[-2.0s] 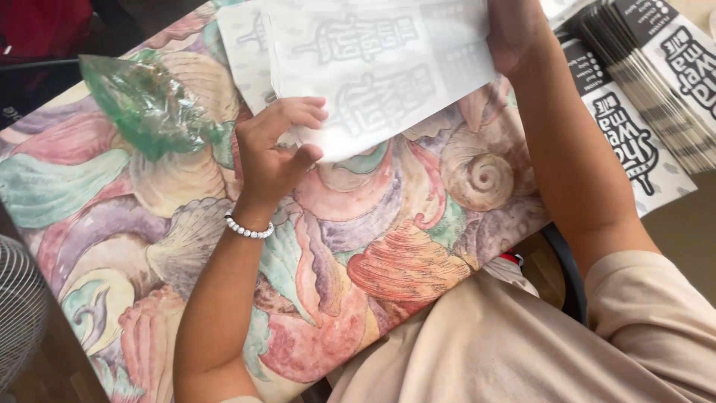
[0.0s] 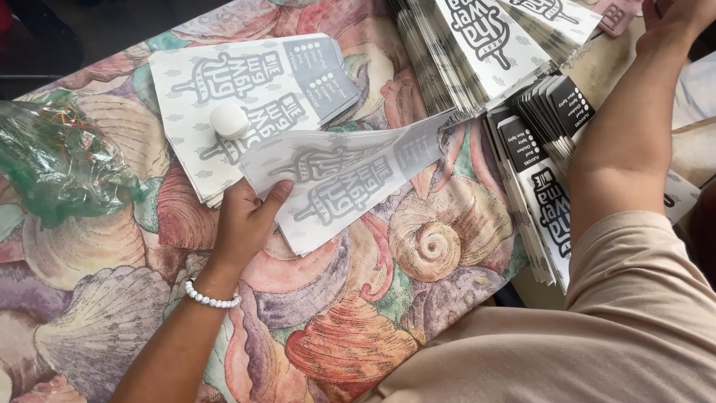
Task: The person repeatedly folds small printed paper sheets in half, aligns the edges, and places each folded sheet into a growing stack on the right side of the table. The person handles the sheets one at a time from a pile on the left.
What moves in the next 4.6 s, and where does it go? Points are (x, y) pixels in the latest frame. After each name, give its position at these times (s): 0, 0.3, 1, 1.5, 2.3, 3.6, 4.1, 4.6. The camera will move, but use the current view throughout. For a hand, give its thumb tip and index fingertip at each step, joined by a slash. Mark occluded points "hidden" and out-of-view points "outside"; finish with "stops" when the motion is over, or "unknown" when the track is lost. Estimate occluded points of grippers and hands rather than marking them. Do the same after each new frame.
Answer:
white printed shawarma wrapper paper: (347, 179) (348, 181) (346, 145) (366, 167) (374, 179) (397, 211) (401, 204) (383, 200)
left hand: (290, 180)/(293, 165) (291, 181)/(294, 166) (258, 144)/(265, 145) (294, 190)/(292, 159) (300, 196)/(283, 155) (322, 214)/(326, 197) (326, 211)/(330, 200) (328, 216)/(334, 198)

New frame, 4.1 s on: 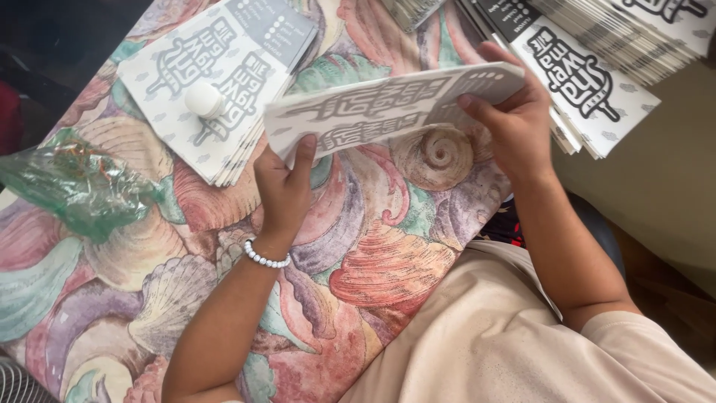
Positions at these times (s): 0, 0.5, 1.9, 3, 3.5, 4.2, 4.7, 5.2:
white printed shawarma wrapper paper: (386, 109) (357, 102) (389, 200) (389, 197) (394, 197) (387, 165) (403, 153) (410, 131)
left hand: (312, 139)/(317, 131) (313, 141)/(317, 126) (300, 163)/(306, 145) unknown
right hand: (459, 102)/(481, 50) (393, 39)/(395, 40) (350, 131)/(350, 136) (376, 287)/(369, 285) (394, 308)/(370, 293) (474, 94)/(481, 68) (491, 91)/(505, 67) (511, 120)/(540, 48)

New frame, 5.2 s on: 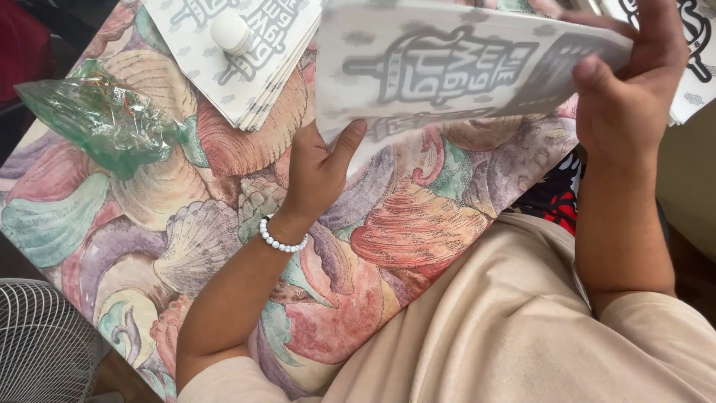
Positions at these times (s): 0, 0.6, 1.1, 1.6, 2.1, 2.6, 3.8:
white printed shawarma wrapper paper: (459, 76) (436, 80) (451, 81) (436, 79) (431, 81) (434, 200) (420, 185)
left hand: (363, 124)/(372, 110) (360, 117)/(368, 110) (365, 120)/(372, 108) (366, 121)/(374, 103) (368, 124)/(376, 103) (326, 196)/(302, 153) (327, 138)/(330, 134)
right hand: (581, 70)/outside (538, 73)/outside (530, 72)/(578, 7) (503, 17)/outside (495, 13)/(500, 24) (418, 108)/(416, 117) (415, 96)/(391, 117)

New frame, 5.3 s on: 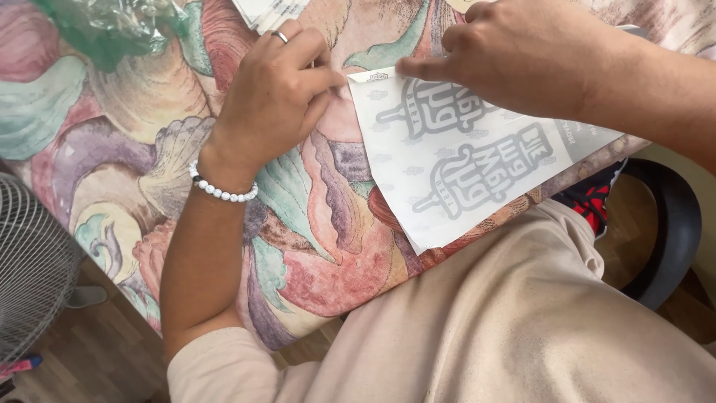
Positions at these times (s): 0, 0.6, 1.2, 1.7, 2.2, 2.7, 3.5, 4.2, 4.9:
white printed shawarma wrapper paper: (470, 146) (499, 137) (496, 137) (487, 139) (497, 136) (494, 137) (486, 133) (479, 137) (526, 6)
left hand: (343, 78)/(335, 84) (382, 105)/(406, 65) (378, 104)/(420, 55) (390, 99)/(443, 57) (394, 97)/(444, 57) (394, 107)/(431, 61) (393, 95)/(437, 54) (504, 91)/(492, 26) (438, 38)/(436, 1)

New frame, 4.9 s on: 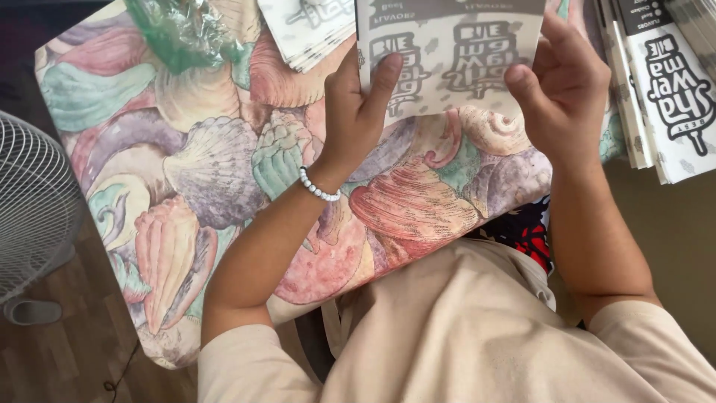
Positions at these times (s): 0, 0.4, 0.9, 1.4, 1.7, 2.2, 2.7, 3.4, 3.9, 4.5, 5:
white printed shawarma wrapper paper: (447, 56) (427, 77) (418, 101) (419, 102) (391, 109) (412, 101) (407, 105) (396, 104) (395, 105) (404, 110) (405, 114)
left hand: (395, 62)/(400, 50) (368, 143)/(375, 111) (326, 106)/(323, 95) (324, 100)/(325, 86) (319, 102)/(318, 91) (324, 120)/(326, 117) (338, 148)/(343, 146) (328, 144)/(318, 127) (339, 147)/(341, 150) (337, 151)/(344, 150) (332, 148)/(345, 145)

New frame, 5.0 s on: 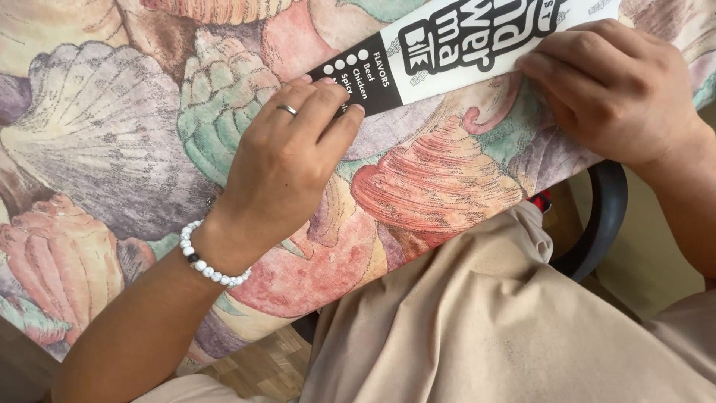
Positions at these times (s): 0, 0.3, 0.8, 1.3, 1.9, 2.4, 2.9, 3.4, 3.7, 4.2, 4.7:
white printed shawarma wrapper paper: (453, 47) (458, 46) (460, 44) (463, 44) (451, 39) (464, 34) (477, 40) (468, 41) (469, 41) (468, 39) (474, 44)
left hand: (335, 114)/(355, 107) (345, 116)/(354, 109) (338, 111)/(349, 116) (345, 117)/(350, 117) (335, 120)/(362, 112) (343, 122)/(417, 89) (334, 131)/(401, 92) (367, 106)/(384, 103) (369, 104)/(390, 102) (335, 121)/(370, 96) (335, 129)/(374, 105)
right hand: (526, 67)/(526, 60) (524, 64)/(523, 59) (472, 81)/(466, 78) (522, 66)/(520, 63) (386, 28)/(447, 57) unknown

